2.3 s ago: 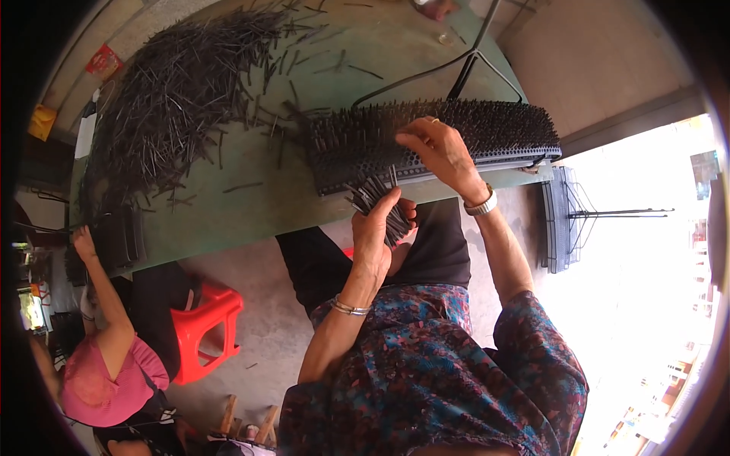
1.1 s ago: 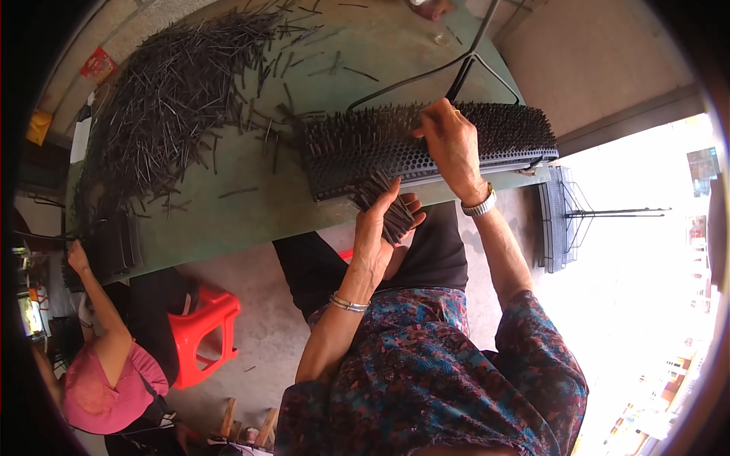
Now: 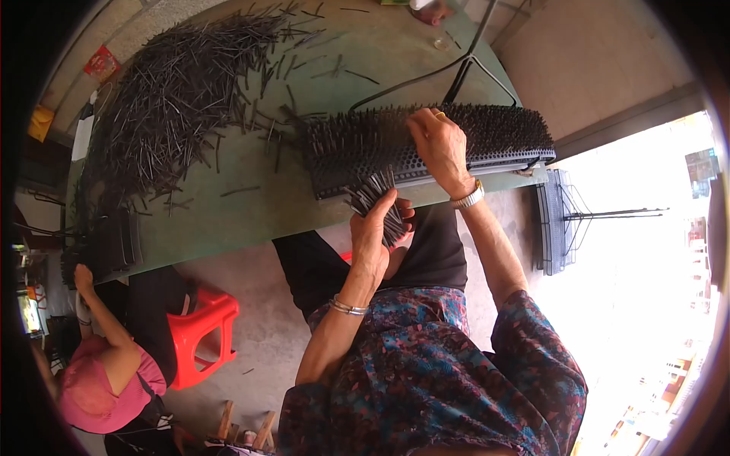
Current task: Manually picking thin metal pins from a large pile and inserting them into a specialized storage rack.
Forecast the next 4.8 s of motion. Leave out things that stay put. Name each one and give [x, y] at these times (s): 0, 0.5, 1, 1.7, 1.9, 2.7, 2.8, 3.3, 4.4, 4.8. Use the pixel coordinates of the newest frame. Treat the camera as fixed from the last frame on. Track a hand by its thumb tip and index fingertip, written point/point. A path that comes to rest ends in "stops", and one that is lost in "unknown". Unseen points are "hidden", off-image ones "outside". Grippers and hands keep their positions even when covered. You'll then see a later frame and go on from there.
right hand: [414, 121]/[416, 118] [403, 126]/[404, 124] [410, 121]/[417, 122] [406, 120]/[412, 115] [411, 121]/[416, 119] [400, 168]/[401, 164] [404, 177]/[402, 175] [445, 129]/[445, 127] [416, 131]/[419, 129] [422, 133]/[422, 128]

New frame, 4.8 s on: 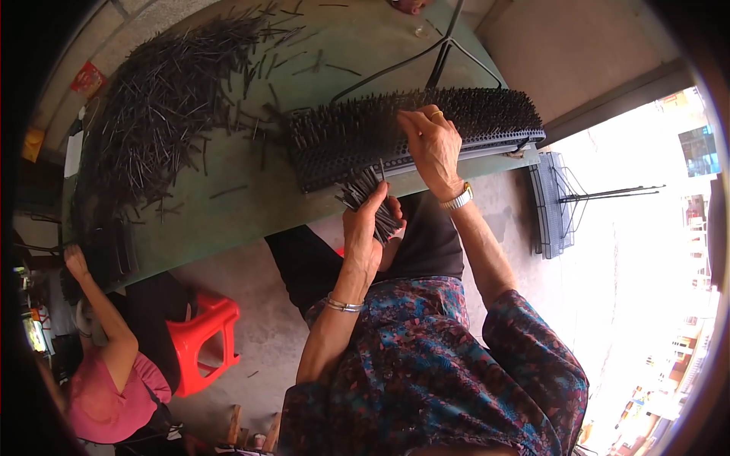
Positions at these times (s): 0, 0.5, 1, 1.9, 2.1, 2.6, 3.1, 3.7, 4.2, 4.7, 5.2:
left hand: [385, 182]/[386, 190] [393, 184]/[396, 189] [386, 177]/[389, 180] [389, 177]/[392, 187] [391, 179]/[394, 190] [393, 181]/[397, 185] [403, 186]/[406, 188] [396, 184]/[399, 190] [393, 181]/[400, 190] [395, 185]/[397, 192] [397, 186]/[397, 194]
right hand: [405, 120]/[405, 115] [397, 162]/[394, 154] [426, 145]/[425, 144] [415, 118]/[417, 117] [409, 118]/[412, 116] [413, 131]/[417, 119] [409, 173]/[407, 171] [450, 134]/[447, 130] [446, 136]/[446, 132] [430, 130]/[428, 126] [427, 131]/[427, 128]

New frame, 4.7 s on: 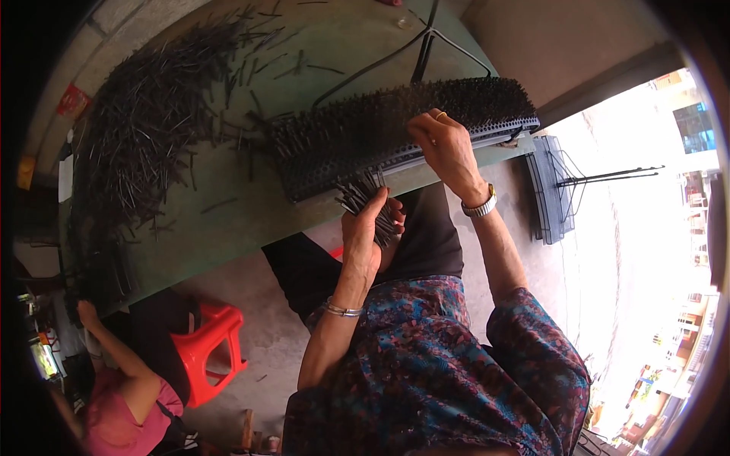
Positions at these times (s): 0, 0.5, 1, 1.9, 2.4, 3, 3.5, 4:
left hand: [385, 187]/[388, 194] [387, 188]/[387, 196] [390, 190]/[393, 198] [391, 192]/[395, 201] [392, 192]/[395, 197] [378, 180]/[383, 178] [380, 178]/[386, 185] [378, 185]/[382, 187]
right hand: [417, 128]/[415, 123] [414, 129]/[414, 125] [407, 126]/[407, 121] [403, 127]/[401, 121] [396, 174]/[393, 166] [424, 133]/[428, 133] [415, 122]/[418, 122] [399, 124]/[401, 120]

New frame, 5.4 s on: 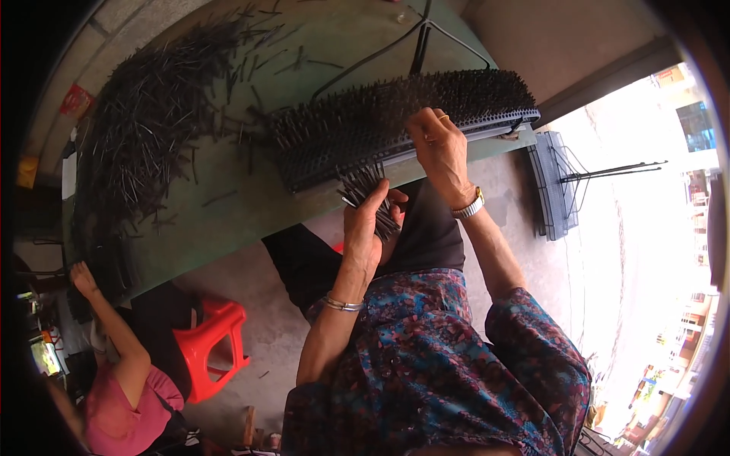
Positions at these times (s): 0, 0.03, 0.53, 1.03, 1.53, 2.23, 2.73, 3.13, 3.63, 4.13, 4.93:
bundle of thin dark metal pins: [367, 194] [367, 194] [368, 194] [363, 192] [356, 193] [356, 188] [354, 187] [353, 190] stops
left hand: [386, 180]/[390, 185] [384, 180]/[388, 186] [389, 182]/[390, 182] [389, 183]/[392, 178] [369, 172]/[376, 171] [367, 170]/[374, 170] [367, 170]/[373, 169] [366, 171]/[374, 175] [376, 176]/[381, 177] [366, 172]/[374, 168] [369, 179]/[378, 178]
right hand: [414, 122]/[418, 121] [411, 124]/[415, 124] [390, 167]/[388, 161] [386, 161]/[386, 164] [402, 126]/[402, 125] [384, 102]/[385, 101] [370, 107]/[371, 105] [366, 139]/[369, 131] [379, 155]/[375, 153] [404, 106]/[406, 104] [380, 116]/[383, 109]

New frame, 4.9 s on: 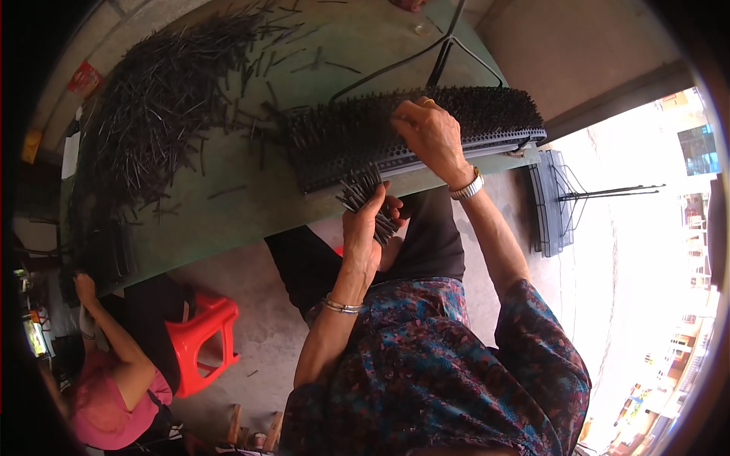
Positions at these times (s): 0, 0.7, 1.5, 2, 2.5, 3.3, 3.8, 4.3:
right hand: [397, 123]/[400, 117] [398, 133]/[399, 119] [412, 154]/[412, 154] [404, 104]/[409, 105] [396, 98]/[403, 99] [381, 112]/[386, 108] stops

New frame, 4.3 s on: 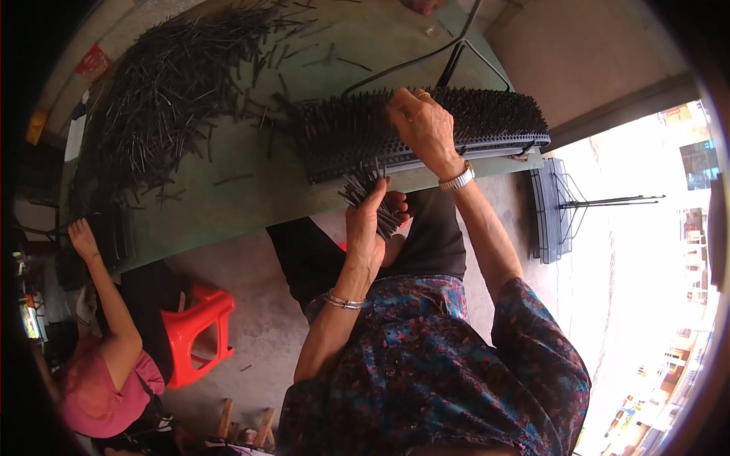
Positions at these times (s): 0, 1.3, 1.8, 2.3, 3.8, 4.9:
right hand: [393, 110]/[398, 106] [395, 112]/[400, 109] [396, 158]/[394, 157] [414, 119]/[414, 116] [407, 128]/[405, 121] [424, 127]/[425, 123]

